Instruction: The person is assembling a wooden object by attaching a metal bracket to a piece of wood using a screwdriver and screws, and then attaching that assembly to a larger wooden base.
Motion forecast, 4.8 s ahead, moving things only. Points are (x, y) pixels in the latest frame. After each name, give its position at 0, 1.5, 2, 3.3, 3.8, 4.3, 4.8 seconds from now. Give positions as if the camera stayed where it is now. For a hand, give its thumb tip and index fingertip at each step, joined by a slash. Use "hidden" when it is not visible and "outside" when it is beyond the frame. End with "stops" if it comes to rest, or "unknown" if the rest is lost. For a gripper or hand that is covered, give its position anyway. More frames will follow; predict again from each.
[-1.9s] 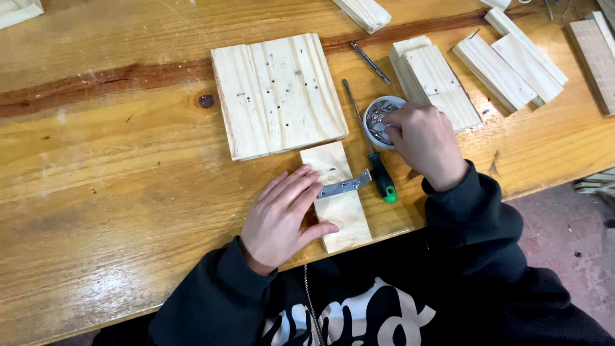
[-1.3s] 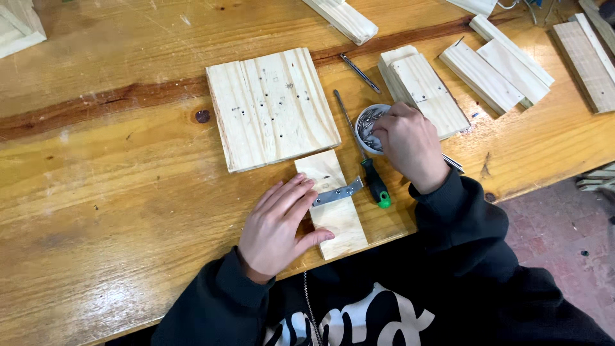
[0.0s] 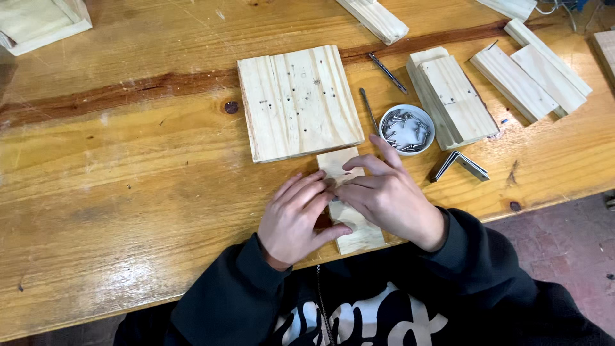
green and black screwdriver: (370, 112) (393, 162) (416, 139) (396, 143) (378, 146) (377, 144) (375, 149)
metal L-bracket: (335, 197) (359, 191) stops
left hand: (353, 231)/(335, 194) (351, 226)/(333, 194) (346, 218)/(334, 195) stops
right hand: (340, 192)/(341, 195) (386, 188)/(403, 173) (422, 155)/(437, 139) (406, 142)/(459, 85) (394, 142)/(416, 84) (394, 150)/(430, 97) (384, 151)/(418, 104)

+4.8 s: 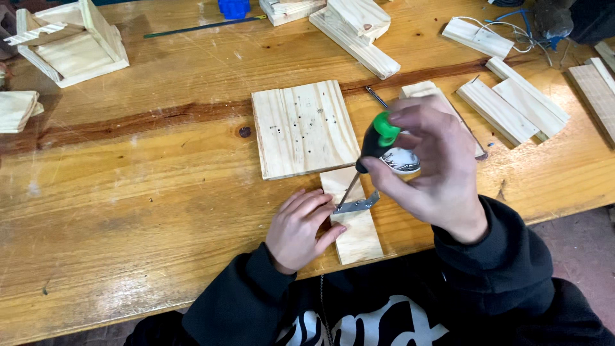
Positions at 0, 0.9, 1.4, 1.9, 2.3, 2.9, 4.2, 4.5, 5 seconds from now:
right hand: (373, 159)/(396, 120) (361, 166)/(395, 125) (366, 169)/(397, 128) (374, 167)/(392, 128) (370, 168)/(388, 132) (360, 167)/(390, 132) (372, 166)/(397, 130) (362, 159)/(395, 120) (358, 162)/(387, 123)

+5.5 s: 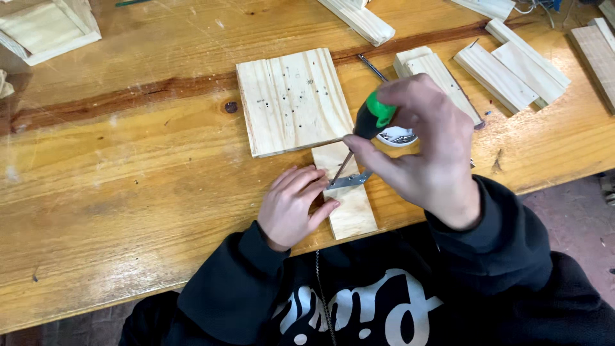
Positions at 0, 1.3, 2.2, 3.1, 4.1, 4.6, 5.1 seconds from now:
green and black screwdriver: (359, 133) (376, 148) (387, 169) stops
small rectangular wooden plank: (344, 190) (337, 186) (336, 172) (352, 153) (343, 107) (295, 118) (286, 124)
metal L-bracket: (350, 180) (354, 181) (347, 179) (361, 176) (342, 134) (301, 142) (295, 144)
square wooden base with holes: (293, 102) (293, 102) (293, 102) (297, 96) (296, 142) (304, 179) (305, 182)
small metal screw: (332, 184) hidden (326, 164) hidden hidden hidden hidden
left hand: (340, 202)/(328, 183) (333, 183)/(326, 181) (319, 171)/(308, 140) (280, 121)/(281, 113) (312, 193)/(300, 162) (317, 228)/(305, 203) (311, 192)/(294, 162)
right hand: (349, 132)/(386, 95) (372, 163)/(390, 154) (343, 145)/(329, 128) (364, 164)/(351, 146) (357, 115)/(354, 94) (304, 126)/(305, 106) (297, 131)/(298, 114)

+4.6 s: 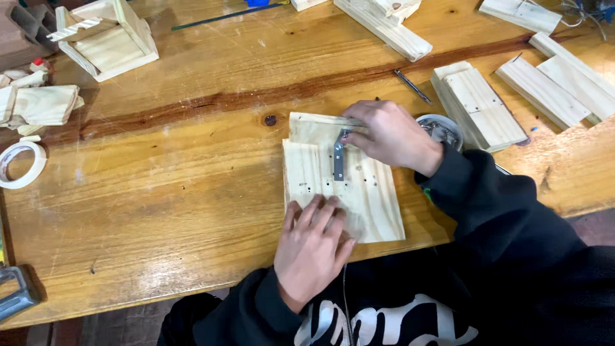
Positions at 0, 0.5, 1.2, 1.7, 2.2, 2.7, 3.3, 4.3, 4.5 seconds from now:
small rectangular wooden plank: (334, 131) (325, 137) (335, 148) (334, 147) stops
metal L-bracket: (339, 154) (333, 155) (343, 167) stops
square wooden base with holes: (342, 190) (342, 193) (355, 205) (354, 204) (355, 204) (356, 200) stops
left hand: (353, 239)/(341, 213) (347, 203)/(332, 173) (366, 217)/(342, 183) (363, 214)/(342, 183) (363, 211)/(343, 183) stops
right hand: (343, 139)/(344, 120) (335, 143)/(337, 127) (347, 155)/(351, 140) (346, 154)/(348, 139) (347, 154)/(352, 128) (433, 134)/(432, 128) (425, 148)/(425, 153) (410, 162)/(415, 164) (452, 192)/(453, 188)

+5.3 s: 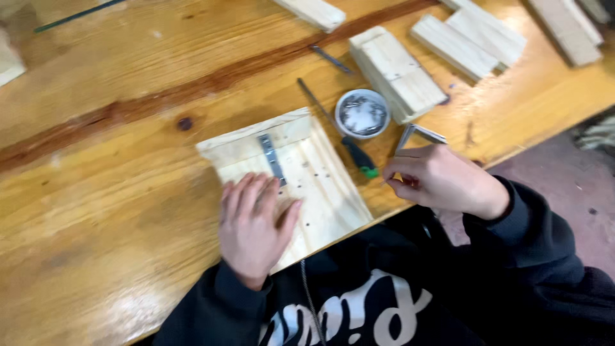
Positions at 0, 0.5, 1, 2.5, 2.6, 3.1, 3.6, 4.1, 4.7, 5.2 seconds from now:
green and black screwdriver: (345, 140) (345, 140) (345, 140) (384, 127) (355, 136) (298, 138) (280, 136) (276, 142) (287, 147) (294, 150)
small metal screw: (326, 185) (280, 179) (278, 181) hidden (281, 179) stops
right hand: (387, 184)/(391, 183) (284, 175)/(293, 177) (281, 175)/(291, 180) (424, 119)/(465, 72) (388, 125)/(416, 75) (320, 131)/(308, 83) (268, 141)/(270, 83) (271, 140)/(271, 89) (275, 156)/(294, 115) (278, 159)/(311, 118)

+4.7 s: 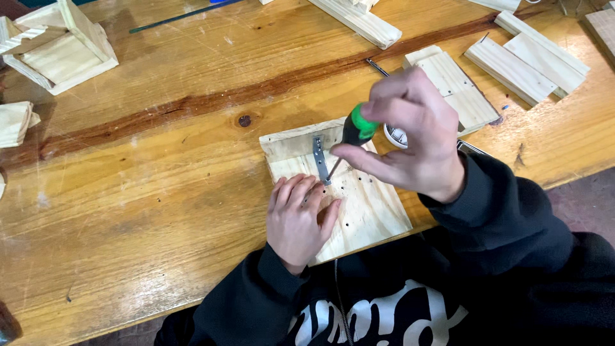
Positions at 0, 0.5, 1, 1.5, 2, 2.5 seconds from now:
right hand: (338, 150)/(365, 113) (339, 153)/(379, 117) (338, 150)/(376, 115) (336, 150)/(370, 116) (358, 150)/(372, 119) (359, 148)/(371, 120)

